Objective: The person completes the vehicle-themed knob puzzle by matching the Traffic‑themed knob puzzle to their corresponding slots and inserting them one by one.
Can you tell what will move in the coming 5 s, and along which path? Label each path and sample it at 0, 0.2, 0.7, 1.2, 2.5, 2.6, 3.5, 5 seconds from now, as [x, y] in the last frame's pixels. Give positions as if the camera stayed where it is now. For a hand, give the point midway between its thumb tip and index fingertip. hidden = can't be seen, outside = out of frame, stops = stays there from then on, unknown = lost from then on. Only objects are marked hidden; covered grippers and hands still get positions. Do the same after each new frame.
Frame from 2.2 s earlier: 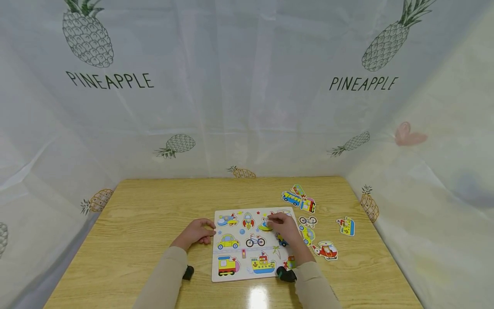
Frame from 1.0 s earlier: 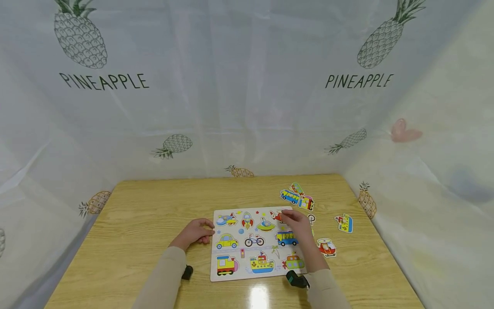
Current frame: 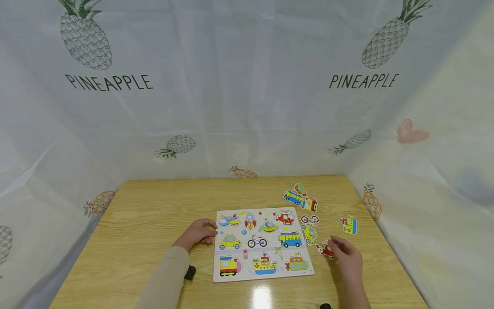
red helicopter puzzle piece: [326, 250] [327, 250] [326, 249] [327, 251] [324, 251] [323, 251] [310, 244] [282, 219]
right hand: [335, 243] [338, 245] [335, 253] [334, 255] [332, 254] [332, 254] [317, 246] [287, 220]

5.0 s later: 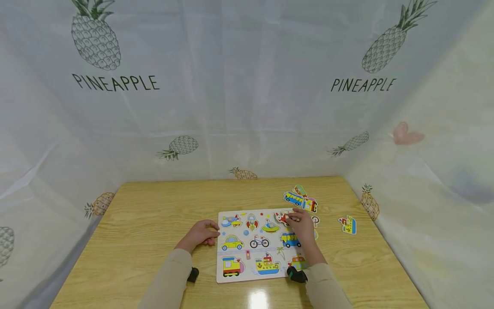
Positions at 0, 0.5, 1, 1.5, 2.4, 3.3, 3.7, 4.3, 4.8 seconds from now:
right hand: [289, 220] [289, 219] [288, 219] [288, 220] [288, 220] [296, 218] [306, 224] [317, 232] [315, 234]

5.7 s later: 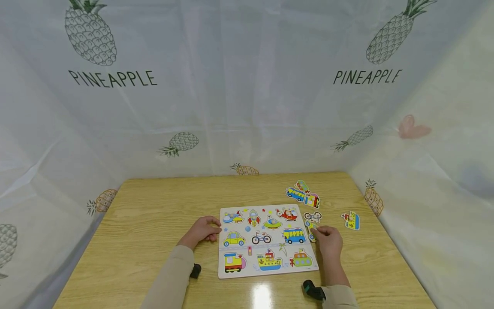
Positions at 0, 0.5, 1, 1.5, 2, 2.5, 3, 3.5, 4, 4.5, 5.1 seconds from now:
yellow car puzzle piece: [312, 230] [309, 232] [306, 233] [297, 232] [275, 230] [256, 234] [234, 237] stops
right hand: [318, 234] [316, 233] [313, 233] [301, 231] [281, 234] [258, 234] [239, 235] [234, 235] [232, 238] stops

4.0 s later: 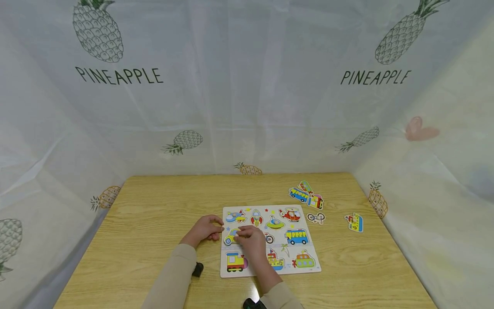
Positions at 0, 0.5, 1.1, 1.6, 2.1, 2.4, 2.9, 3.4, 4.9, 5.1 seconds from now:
right hand: [234, 238] [235, 239] [234, 240] [234, 240] [234, 241] [233, 240] [249, 233] [281, 228] [321, 225] [321, 226]

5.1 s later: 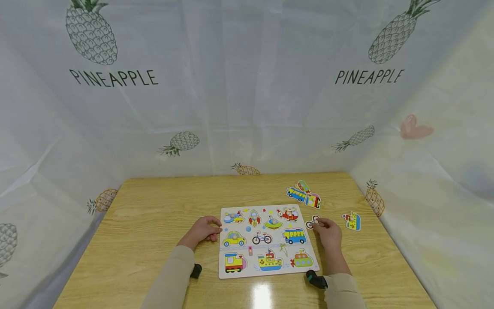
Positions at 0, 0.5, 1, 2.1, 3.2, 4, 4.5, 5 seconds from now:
bicycle puzzle piece: [313, 222] [314, 222] [314, 222] [311, 224] [295, 218] [266, 235] [262, 237] [262, 237]
right hand: [319, 225] [320, 226] [320, 225] [317, 222] [300, 223] [268, 233] [262, 235] [260, 238]

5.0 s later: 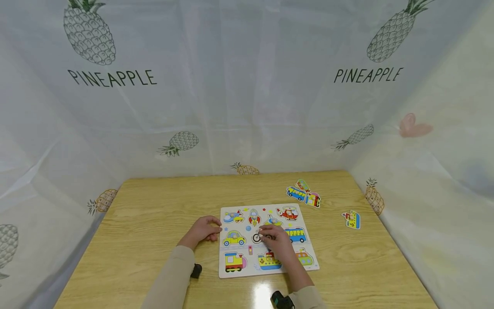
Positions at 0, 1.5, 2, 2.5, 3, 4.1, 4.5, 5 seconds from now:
right hand: [259, 237] [258, 238] [258, 238] [257, 239] [261, 235] [292, 207] [300, 202] [298, 198]

